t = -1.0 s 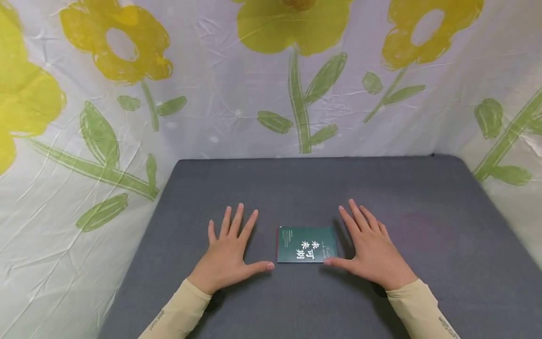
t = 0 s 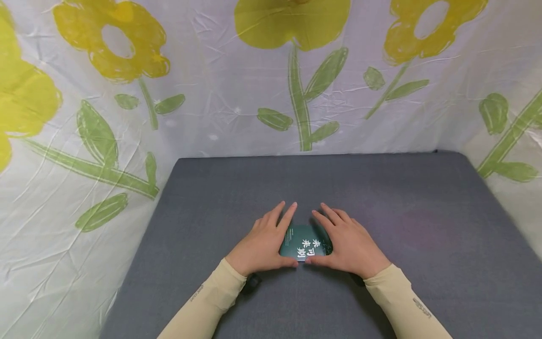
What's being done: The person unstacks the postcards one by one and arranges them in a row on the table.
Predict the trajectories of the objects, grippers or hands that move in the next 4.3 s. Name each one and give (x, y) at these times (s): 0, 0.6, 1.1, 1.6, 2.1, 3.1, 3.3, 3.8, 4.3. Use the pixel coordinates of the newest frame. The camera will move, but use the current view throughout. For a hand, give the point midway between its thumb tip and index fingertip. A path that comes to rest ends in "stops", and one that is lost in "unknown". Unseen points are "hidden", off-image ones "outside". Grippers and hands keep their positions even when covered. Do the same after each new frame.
green postcard with large white calligraphy: (307, 243) (306, 242) (305, 241) (307, 243) (306, 243) (305, 242) (302, 241) (267, 228) (228, 214)
left hand: (292, 233) (292, 236) (293, 237) (294, 240) (294, 241) (293, 240) (290, 237) (257, 225) (220, 212)
right hand: (305, 234) (305, 240) (308, 243) (310, 244) (309, 245) (308, 245) (305, 243) (272, 230) (233, 215)

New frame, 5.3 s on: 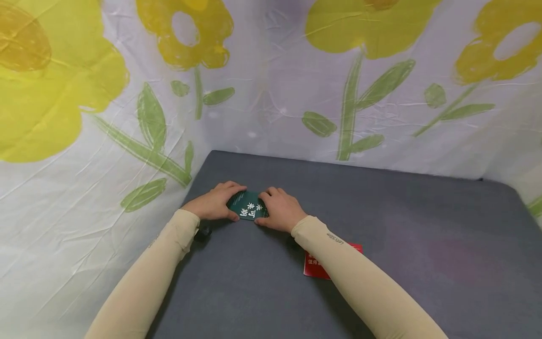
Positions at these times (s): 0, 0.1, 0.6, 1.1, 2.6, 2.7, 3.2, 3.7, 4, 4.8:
left hand: (239, 202) (239, 202) (240, 202) (244, 201) (315, 254) stops
right hand: (253, 208) (253, 208) (254, 207) (299, 218) (341, 261) stops

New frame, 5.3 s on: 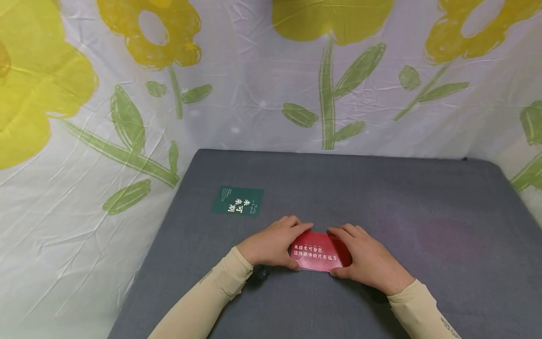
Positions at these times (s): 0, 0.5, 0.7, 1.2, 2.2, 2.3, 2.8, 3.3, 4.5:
red postcard with white text: (319, 251) (318, 248) (316, 245) (302, 232) (287, 206) stops
left hand: (302, 246) (299, 243) (297, 241) (285, 228) (272, 202) stops
right hand: (325, 250) (323, 249) (321, 246) (307, 233) (292, 207) (292, 207) (291, 206) (291, 207) (300, 210)

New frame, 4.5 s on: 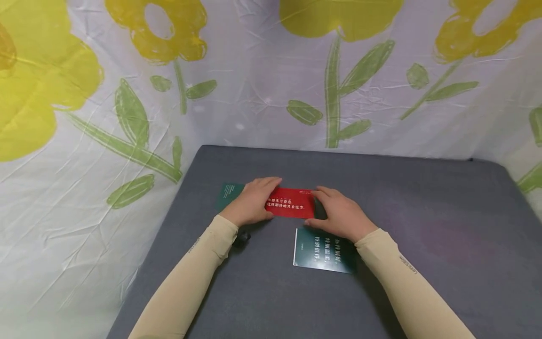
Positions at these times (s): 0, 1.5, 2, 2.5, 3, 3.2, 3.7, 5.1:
teal postcard with three lines of white text: (324, 250) (325, 251) (326, 252) (325, 253) (325, 254) (326, 253) (325, 253) (341, 232)
left hand: (274, 199) (305, 248) (305, 248) (305, 249) (306, 250) (306, 249) (306, 248) (320, 228)
right hand: (303, 208) (330, 252) (330, 252) (330, 253) (331, 254) (331, 253) (331, 253) (345, 234)

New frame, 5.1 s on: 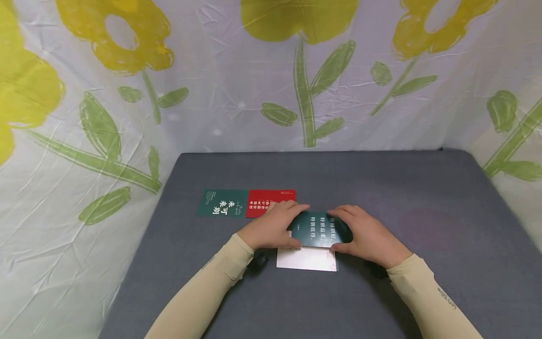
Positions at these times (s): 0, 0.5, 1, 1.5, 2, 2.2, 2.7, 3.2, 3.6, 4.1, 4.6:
teal postcard with three lines of white text: (320, 229) (324, 210) (323, 205) stops
left hand: (301, 226) (306, 207) (305, 201) (304, 201) (303, 201) (298, 210) (288, 240) (288, 245) stops
right hand: (325, 230) (328, 212) (325, 205) (325, 204) (326, 205) (326, 212) (314, 243) (314, 253) stops

